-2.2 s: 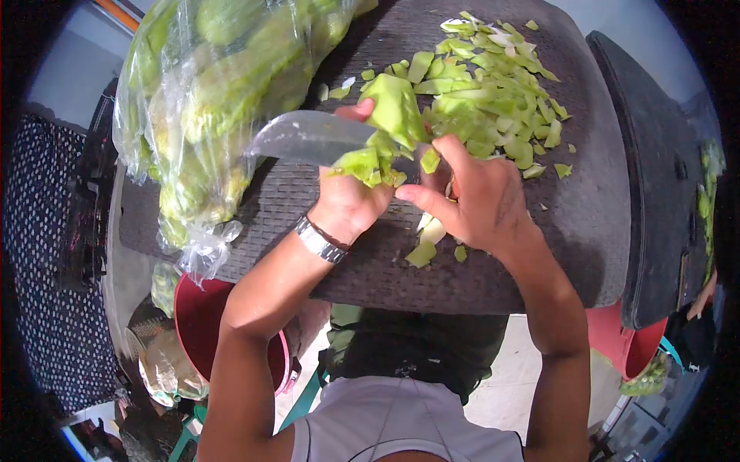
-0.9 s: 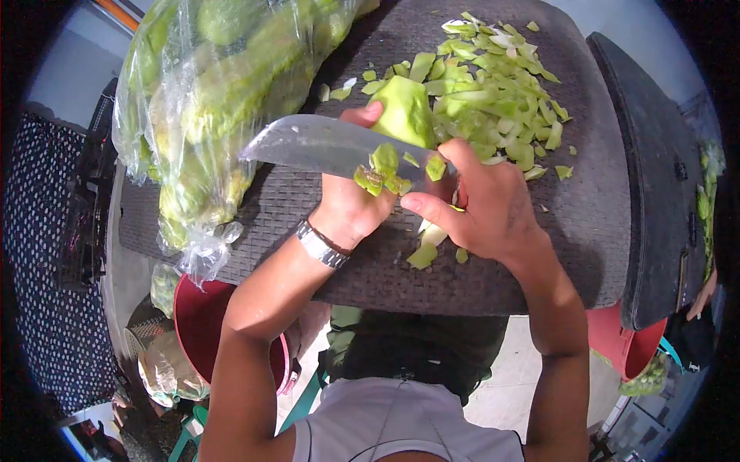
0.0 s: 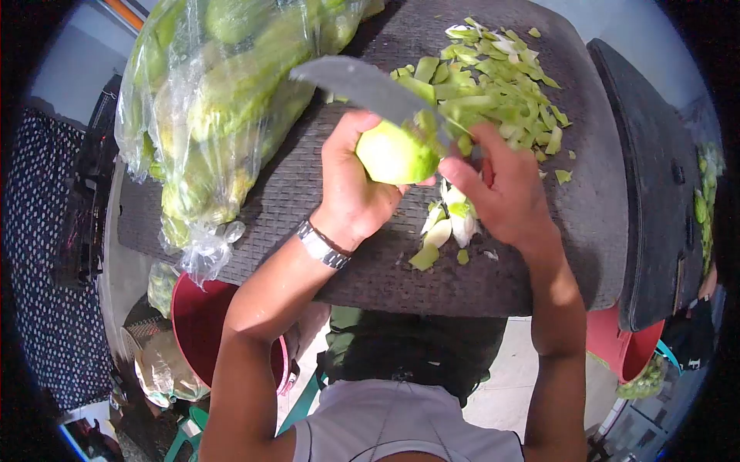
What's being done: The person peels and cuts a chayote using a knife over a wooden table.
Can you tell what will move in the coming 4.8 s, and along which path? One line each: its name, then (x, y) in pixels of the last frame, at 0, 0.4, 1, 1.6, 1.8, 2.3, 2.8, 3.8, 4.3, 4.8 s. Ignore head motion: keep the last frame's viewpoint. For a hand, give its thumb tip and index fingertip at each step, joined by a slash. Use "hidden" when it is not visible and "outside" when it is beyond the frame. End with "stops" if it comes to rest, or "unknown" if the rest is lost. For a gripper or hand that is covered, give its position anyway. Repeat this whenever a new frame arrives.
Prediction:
large knife with red-brown handle: (399, 104) (388, 129) (377, 134) (376, 144) (446, 81) (376, 158) (457, 77) (381, 138) (370, 164) (394, 119)
peeled green chayote: (399, 141) (410, 142) (400, 128) (398, 126) (402, 132) (402, 125) (406, 135) (401, 126) (400, 125) (396, 134)
left hand: (359, 106)/(410, 100) (369, 117)/(415, 112) (367, 103)/(413, 109) (355, 103)/(401, 106) (377, 105)/(423, 104) (375, 105)/(412, 108) (375, 99)/(428, 101) (360, 101)/(403, 101) (364, 97)/(420, 103) (354, 108)/(404, 101)
right hand: (440, 165)/(468, 152) (439, 179)/(466, 154) (424, 192)/(458, 160) (421, 190)/(452, 157) (465, 138)/(490, 134) (420, 205)/(451, 166) (470, 134)/(490, 132) (431, 196)/(465, 158) (417, 211)/(451, 167) (438, 177)/(472, 154)

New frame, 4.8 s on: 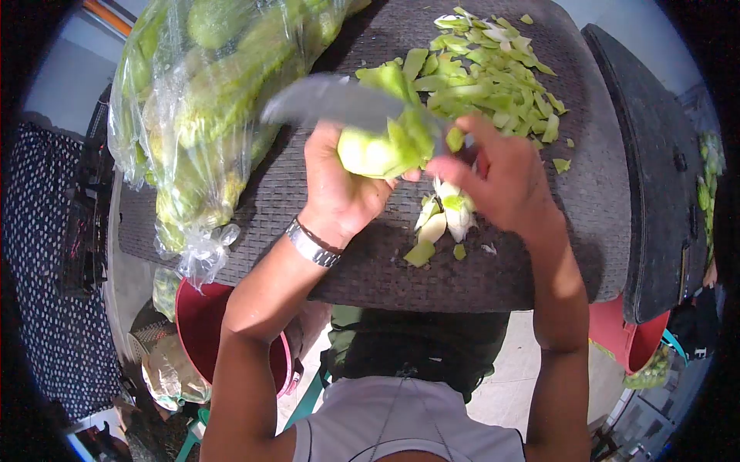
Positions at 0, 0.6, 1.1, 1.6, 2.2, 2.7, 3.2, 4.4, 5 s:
large knife with red-brown handle: (379, 113) (361, 152) (408, 88) (362, 153) (384, 114) (467, 61) (372, 136) (359, 159) (366, 149)
peeled green chayote: (382, 129) (390, 118) (394, 142) (401, 120) (405, 134) (414, 141) (407, 129) (405, 124) (406, 122)
left hand: (337, 105)/(389, 95) (355, 98)/(399, 95) (358, 106)/(411, 105) (367, 100)/(404, 101) (375, 121)/(411, 115) (387, 126)/(441, 120) (355, 109)/(404, 111) (352, 110)/(411, 109) (351, 110)/(402, 108)
right hand: (427, 171)/(463, 145) (411, 201)/(441, 157) (446, 145)/(475, 127) (413, 201)/(450, 162) (439, 167)/(467, 144) (487, 112)/(511, 113) (428, 188)/(459, 147) (420, 203)/(450, 153) (421, 197)/(452, 158)

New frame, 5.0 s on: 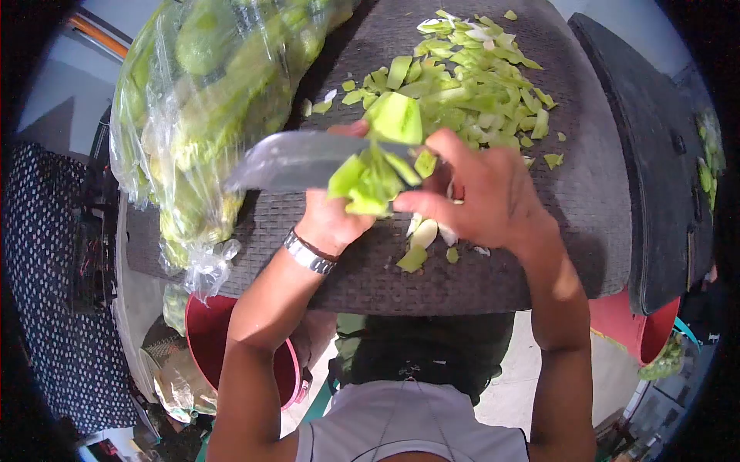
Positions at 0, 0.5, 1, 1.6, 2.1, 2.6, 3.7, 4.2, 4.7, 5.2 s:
large knife with red-brown handle: (347, 162) (373, 121) (408, 90) (411, 107) (443, 95) (427, 104) (405, 46) (417, 89) (443, 56) (357, 135)
peeled green chayote: (388, 131) (381, 155) (383, 150) (429, 222) (402, 165) (416, 186) (370, 135) (376, 138) stops
left hand: (335, 124)/(385, 117) (336, 123)/(386, 119) (349, 116)/(399, 119) (431, 227)/(441, 129) (399, 153)/(380, 85) (419, 186)/(405, 94) (338, 105)/(387, 104) (348, 104)/(390, 112) (353, 103)/(397, 116) (326, 110)/(382, 110)
right hand: (401, 204)/(433, 163) (420, 170)/(452, 145) (443, 136)/(475, 128) (457, 161)/(468, 97) (491, 132)/(494, 82) (495, 146)/(486, 88) (431, 138)/(462, 132) (429, 145)/(466, 137) (441, 129)/(463, 132) (397, 188)/(439, 153)

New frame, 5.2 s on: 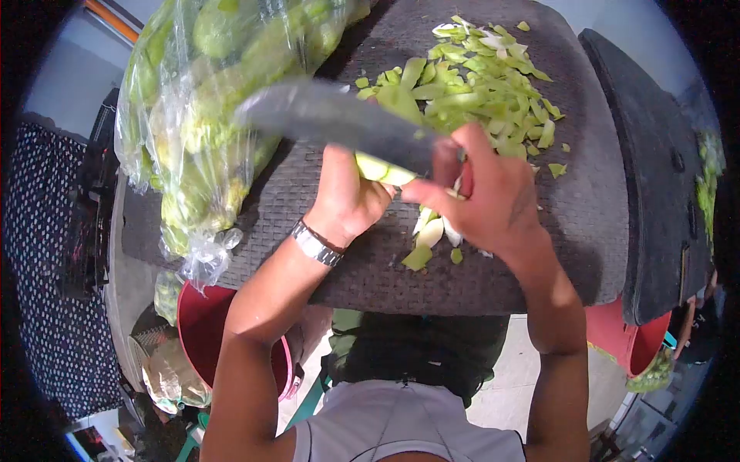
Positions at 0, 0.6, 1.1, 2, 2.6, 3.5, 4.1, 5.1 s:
large knife with red-brown handle: (376, 131) (385, 119) (447, 79) (458, 95) (486, 80) (407, 112) (433, 103) (523, 96)
peeled green chayote: (388, 141) (389, 144) (386, 139) (380, 140) (383, 142) (381, 152) (420, 180) (406, 167)
left hand: (344, 104)/(399, 109) (353, 105)/(403, 113) (354, 99)/(408, 106) (344, 101)/(387, 100) (345, 97)/(413, 104) (341, 109)/(392, 104) (435, 184)/(445, 116) (407, 161)/(434, 118)
right hand: (413, 186)/(455, 155) (423, 167)/(461, 148) (474, 108)/(490, 152) (499, 101)/(494, 151) (496, 100)/(488, 139) (428, 159)/(475, 157) (465, 154)/(492, 104) (530, 111)/(530, 127)

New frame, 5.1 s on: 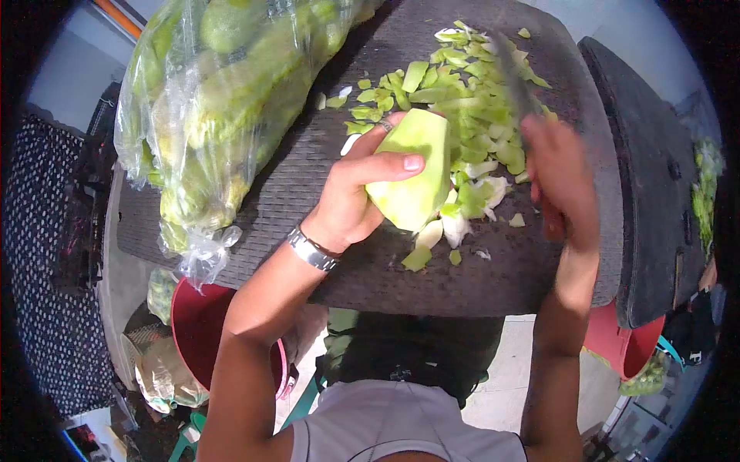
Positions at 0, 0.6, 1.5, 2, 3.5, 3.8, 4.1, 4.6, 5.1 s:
large knife with red-brown handle: (524, 102) (478, 96) (429, 117) (405, 123) (467, 139) (470, 130) (490, 125) (474, 135) (473, 138)
peeled green chayote: (410, 169) (393, 140) (377, 134) (375, 135) (406, 144) (415, 152) (421, 144) (410, 147) (414, 154)
left hand: (413, 162)/(438, 121) (346, 102)/(399, 101) (336, 99)/(378, 101) (341, 104)/(377, 108) (408, 133)/(414, 133) (415, 170)/(421, 132) (395, 168)/(424, 134) (376, 165)/(416, 122) (400, 177)/(418, 123)
right hand: (531, 116)/(530, 132) (479, 130)/(482, 138) (439, 181)/(443, 163) (422, 193)/(428, 174) (469, 187)/(466, 203) (477, 198)/(474, 200) (470, 197)/(474, 200) (457, 220)/(466, 218) (463, 215)/(474, 209)

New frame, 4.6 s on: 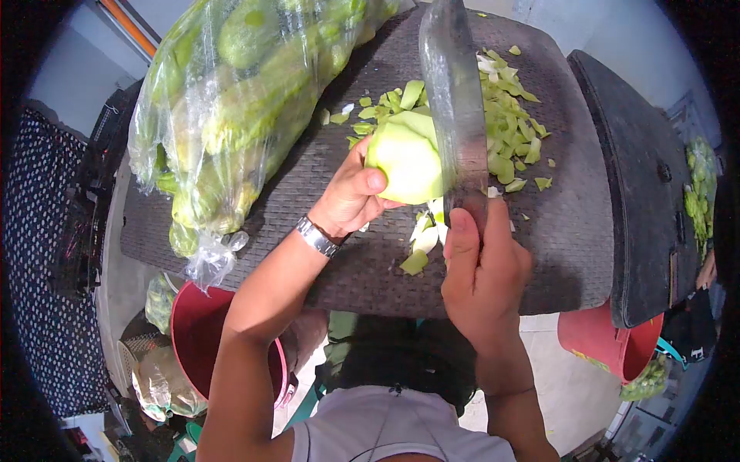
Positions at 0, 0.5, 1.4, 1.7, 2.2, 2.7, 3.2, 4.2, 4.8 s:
large knife with red-brown handle: (462, 144) (462, 147) (470, 158) (431, 168) (478, 156) (395, 218) (397, 229) (482, 200) (490, 208)
peeled green chayote: (407, 157) (411, 164) (436, 189) (438, 185) (456, 180) (394, 224) (394, 229) (369, 262) (366, 264)
left hand: (378, 171)/(413, 135) (398, 182)/(414, 136) (441, 201)/(442, 161) (437, 197)/(446, 143) (465, 217)/(441, 152) (403, 258)/(391, 188) (408, 257)/(400, 192) (366, 290)/(381, 252) (383, 291)/(353, 225)
right hand: (449, 219)/(458, 217) (454, 215)/(465, 211) (471, 229)/(476, 227) (457, 237)/(468, 238) (482, 223)/(494, 223) (446, 249)/(446, 227) (445, 253)/(451, 226) (489, 228)/(481, 238) (488, 231)/(483, 242)

